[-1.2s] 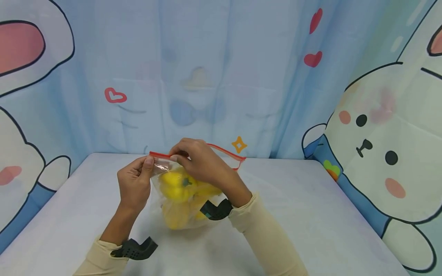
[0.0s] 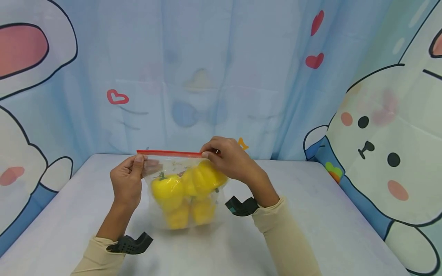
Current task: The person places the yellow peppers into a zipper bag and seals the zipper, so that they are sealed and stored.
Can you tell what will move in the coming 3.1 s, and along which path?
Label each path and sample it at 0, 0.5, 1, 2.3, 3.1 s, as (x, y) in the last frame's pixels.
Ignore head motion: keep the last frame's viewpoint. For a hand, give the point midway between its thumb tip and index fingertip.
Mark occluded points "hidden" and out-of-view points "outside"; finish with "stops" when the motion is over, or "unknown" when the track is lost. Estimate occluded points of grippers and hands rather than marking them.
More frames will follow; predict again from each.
clear zipper bag of yellow peppers: (186, 191) (187, 190) (189, 190) (197, 186) (199, 192)
left hand: (161, 156) (161, 155) (162, 155) (189, 177) (188, 178)
right hand: (215, 156) (231, 153) (252, 150) (230, 170) (230, 176)

